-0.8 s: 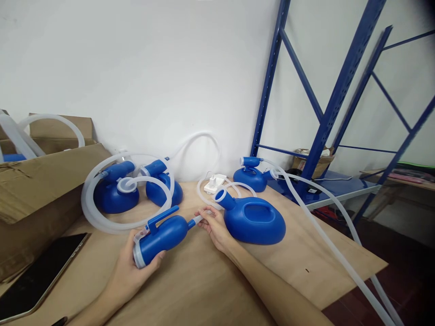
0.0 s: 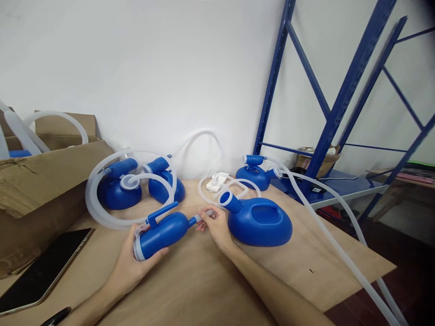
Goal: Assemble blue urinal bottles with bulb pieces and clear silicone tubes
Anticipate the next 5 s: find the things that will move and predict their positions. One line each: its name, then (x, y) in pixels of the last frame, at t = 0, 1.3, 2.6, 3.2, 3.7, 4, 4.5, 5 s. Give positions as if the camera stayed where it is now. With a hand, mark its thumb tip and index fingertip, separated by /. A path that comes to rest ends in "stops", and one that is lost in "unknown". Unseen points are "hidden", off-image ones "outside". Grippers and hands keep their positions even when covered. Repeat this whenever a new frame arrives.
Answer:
blue bulb piece with clip: hidden (170, 248) (161, 234) (163, 240) (161, 231) stops
right hand: (196, 210)/(201, 214) (187, 216)/(197, 224) (192, 225)/(192, 222) (190, 222)/(190, 217) (198, 209)/(199, 205) (200, 205)/(199, 214) (193, 213)/(189, 219) (193, 215)/(192, 221)

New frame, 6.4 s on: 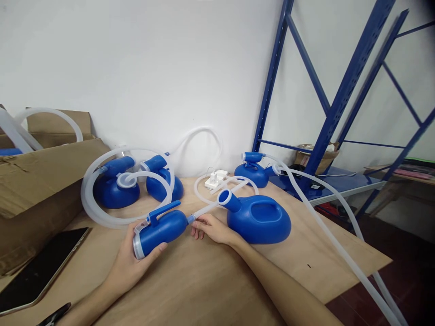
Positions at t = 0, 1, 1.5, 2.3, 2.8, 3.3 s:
right hand: (189, 221)/(191, 231) (187, 224)/(188, 233) (186, 228)/(187, 236) (186, 225)/(187, 233) (188, 218)/(185, 227) (189, 211)/(187, 222)

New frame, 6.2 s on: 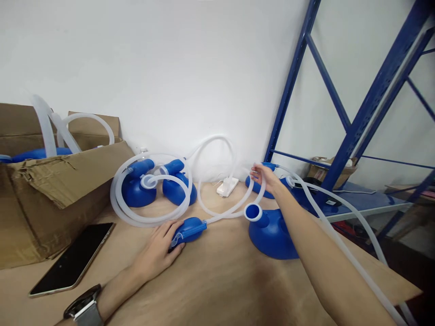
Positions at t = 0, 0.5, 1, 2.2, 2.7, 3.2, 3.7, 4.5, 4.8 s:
blue bulb piece with clip: (188, 231) (210, 222) (201, 231) stops
clear silicone tube with cap: (235, 192) (237, 178) (233, 193) (229, 205) (222, 206) (220, 201) (224, 196) (221, 190) (222, 189)
blue urinal bottle: (273, 234) (273, 234) (273, 234) (259, 224) (256, 227) (252, 230) (249, 233) (251, 229) (250, 228)
left hand: (180, 240)/(185, 221) (207, 228)/(206, 210) (205, 181)/(200, 175) (214, 196)/(227, 195) (230, 213)/(241, 209) (233, 224)/(226, 204) (229, 230)/(222, 212) (229, 232)/(236, 201) (232, 220)/(232, 206)
right hand: (250, 163)/(254, 167) (273, 159)/(260, 161) (246, 208)/(237, 203) (254, 199)/(258, 205) (250, 200)/(258, 210) (246, 202)/(254, 212) (244, 202)/(249, 212) (248, 199)/(251, 211) (249, 199)/(250, 209)

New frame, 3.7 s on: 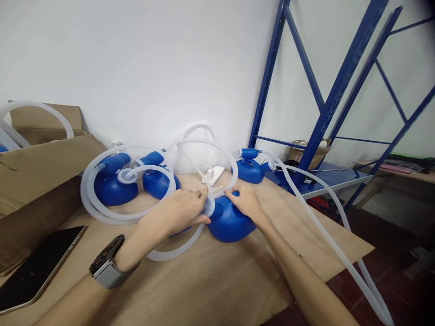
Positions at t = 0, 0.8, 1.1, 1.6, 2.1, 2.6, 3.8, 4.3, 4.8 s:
clear silicone tube with cap: (203, 186) (200, 179) (199, 179) (200, 185) (203, 182) (202, 178) (206, 178) (205, 179) (209, 173)
left hand: (208, 218)/(201, 202) (208, 220)/(215, 189) (210, 209)/(211, 195) (209, 205)/(210, 196) (208, 207)/(208, 200) (213, 216)/(201, 203) (210, 208)/(211, 202) (212, 205)/(212, 200) (219, 207)/(224, 201)

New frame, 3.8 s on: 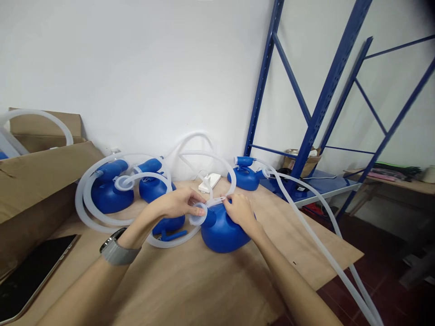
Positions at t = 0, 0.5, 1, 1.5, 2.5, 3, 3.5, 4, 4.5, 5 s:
clear silicone tube with cap: (202, 186) (201, 187) (206, 181) (205, 181) (206, 181) (205, 181) (203, 185) (204, 184) (187, 194) (182, 189)
blue urinal bottle: (226, 228) (226, 227) (226, 228) (228, 228) (228, 227) (229, 228) (230, 230) (230, 229) (228, 223) (227, 216)
left hand: (206, 215)/(207, 209) (207, 212)/(208, 207) (214, 214)/(219, 208) (212, 214)/(218, 208) (210, 214)/(213, 214) (208, 213)/(214, 215) (210, 211)/(211, 213) (209, 210)/(210, 211) (176, 196)/(178, 187) (154, 222)/(166, 208)
right hand: (222, 194)/(225, 204) (223, 194)/(226, 203) (227, 191)/(225, 206) (215, 207)/(222, 205) (214, 211)/(222, 204) (214, 211)/(224, 206) (214, 214)/(223, 204) (215, 214)/(223, 205) (210, 200)/(222, 202) (220, 186)/(225, 196)

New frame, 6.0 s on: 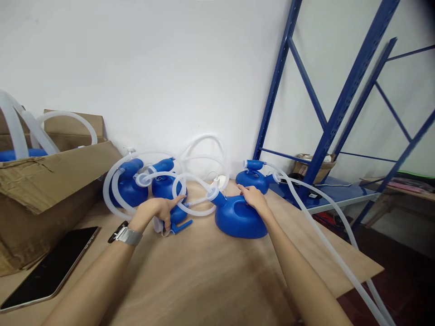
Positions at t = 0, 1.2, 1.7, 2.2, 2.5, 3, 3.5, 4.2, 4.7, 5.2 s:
blue bulb piece with clip: (174, 216) (216, 183) (235, 194) (229, 191) (212, 176) (194, 165) (193, 167) (197, 167) (205, 167) (204, 166)
clear silicone tube with cap: (197, 186) (231, 161) (224, 175) (279, 182) (249, 171) (209, 156) (213, 158) (242, 165) stops
blue urinal bottle: (241, 216) (241, 216) (239, 222) (240, 231) (219, 214) (201, 192) (200, 193) (200, 192) (206, 190) (203, 188)
left hand: (166, 236)/(183, 195) (215, 192)/(220, 176) (229, 208)/(237, 200) (231, 207)/(238, 198) (217, 195)/(219, 173) (189, 186)/(186, 156) (200, 208)/(210, 191) (208, 207)/(206, 190) (212, 205)/(206, 181) (205, 200)/(202, 181)

